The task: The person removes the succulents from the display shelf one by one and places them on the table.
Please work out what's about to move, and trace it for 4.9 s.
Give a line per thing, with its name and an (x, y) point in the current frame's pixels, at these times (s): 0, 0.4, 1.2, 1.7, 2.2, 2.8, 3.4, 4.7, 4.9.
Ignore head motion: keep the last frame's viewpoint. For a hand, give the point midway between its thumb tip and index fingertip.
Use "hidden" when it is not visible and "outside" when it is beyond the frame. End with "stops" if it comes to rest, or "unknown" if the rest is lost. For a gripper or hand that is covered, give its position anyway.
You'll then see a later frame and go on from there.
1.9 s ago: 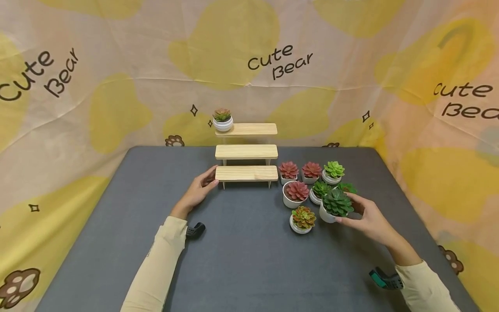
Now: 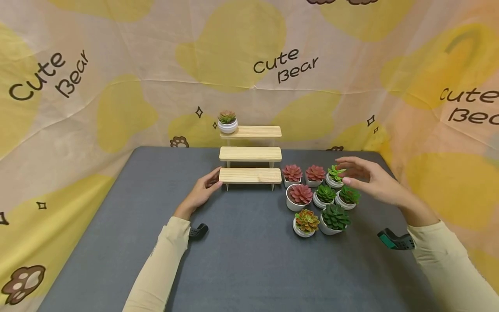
pink-green succulent in ribbed white pot: (228, 123) (228, 123) (228, 123) (228, 123) (228, 123) (227, 123) (228, 123) (249, 118) (257, 118)
right hand: (336, 171) (307, 147) (256, 132) (241, 122) (232, 116) (226, 119) (224, 120) (246, 115) (254, 116)

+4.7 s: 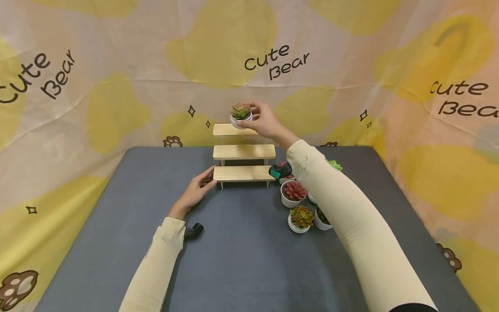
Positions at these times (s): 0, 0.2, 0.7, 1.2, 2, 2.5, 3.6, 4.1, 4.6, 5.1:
pink-green succulent in ribbed white pot: (241, 116) (249, 116) (269, 122) (287, 128) (313, 143) (325, 155) (361, 191) (364, 206) (358, 214) (354, 217)
right hand: (238, 113) (245, 114) (266, 121) (285, 127) (311, 143) (324, 155) (360, 193) (363, 207) (357, 213) (353, 217)

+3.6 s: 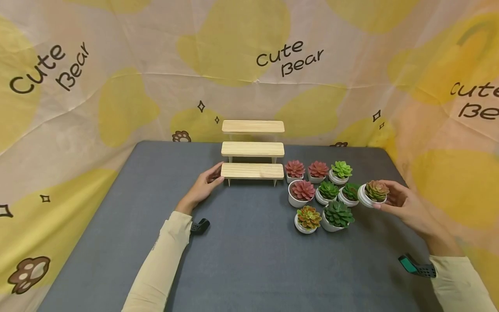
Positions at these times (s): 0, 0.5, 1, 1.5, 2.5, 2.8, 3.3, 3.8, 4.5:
pink-green succulent in ribbed white pot: (373, 194) (376, 209) (368, 217) (365, 220) stops
right hand: (372, 196) (374, 210) (368, 216) (363, 220) (362, 221) (364, 219) (371, 204) (368, 191) (351, 180)

